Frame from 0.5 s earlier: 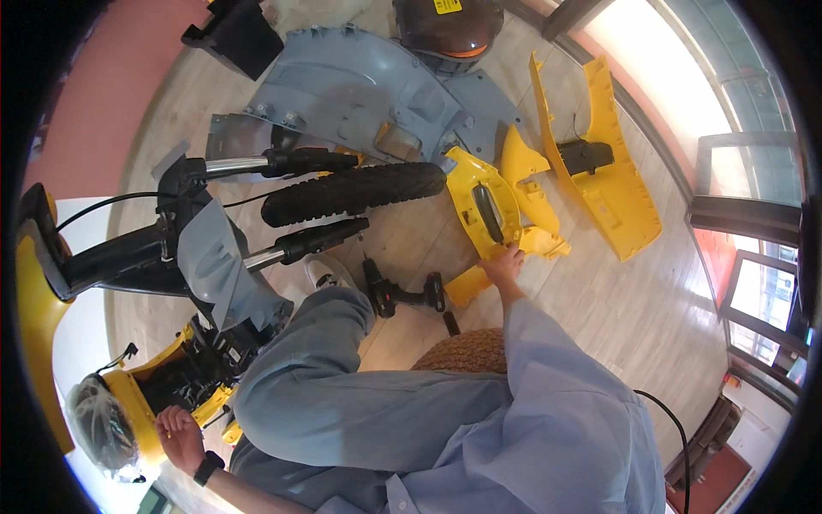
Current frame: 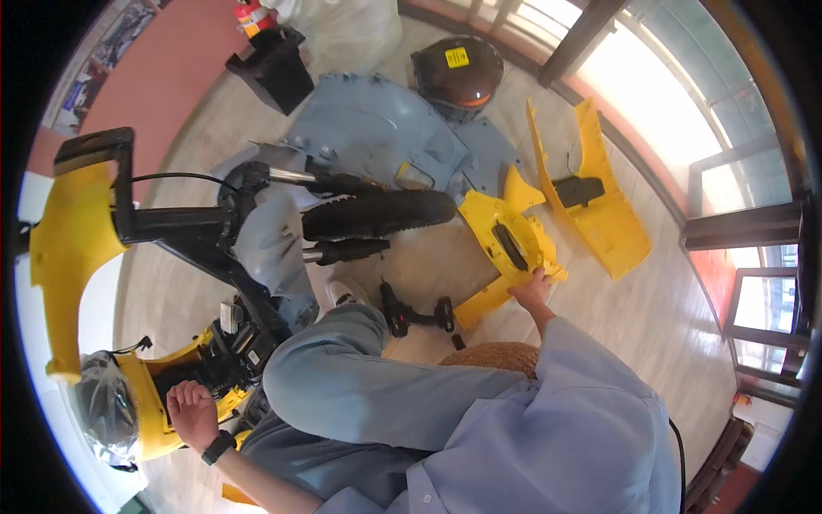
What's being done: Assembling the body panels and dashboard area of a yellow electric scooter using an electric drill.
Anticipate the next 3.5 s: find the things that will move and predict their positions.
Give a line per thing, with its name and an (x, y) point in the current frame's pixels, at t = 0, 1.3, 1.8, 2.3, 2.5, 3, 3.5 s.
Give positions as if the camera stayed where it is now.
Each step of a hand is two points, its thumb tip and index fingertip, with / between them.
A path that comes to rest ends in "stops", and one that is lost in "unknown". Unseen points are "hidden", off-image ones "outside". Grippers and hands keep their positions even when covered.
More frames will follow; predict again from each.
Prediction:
yellow plastic panel with oval opening: (506, 239) (329, 449) outside outside outside outside outside
long black plastic insert: (510, 247) (399, 415) (252, 510) (257, 490) (261, 487) (262, 490) (206, 473)
left hand: (167, 391)/(171, 397) (222, 470)/(229, 464) outside/(210, 511) unknown
right hand: (510, 291)/(536, 271) outside/(533, 483) outside outside/(249, 510) outside/(256, 505) (263, 510)/(259, 509) outside

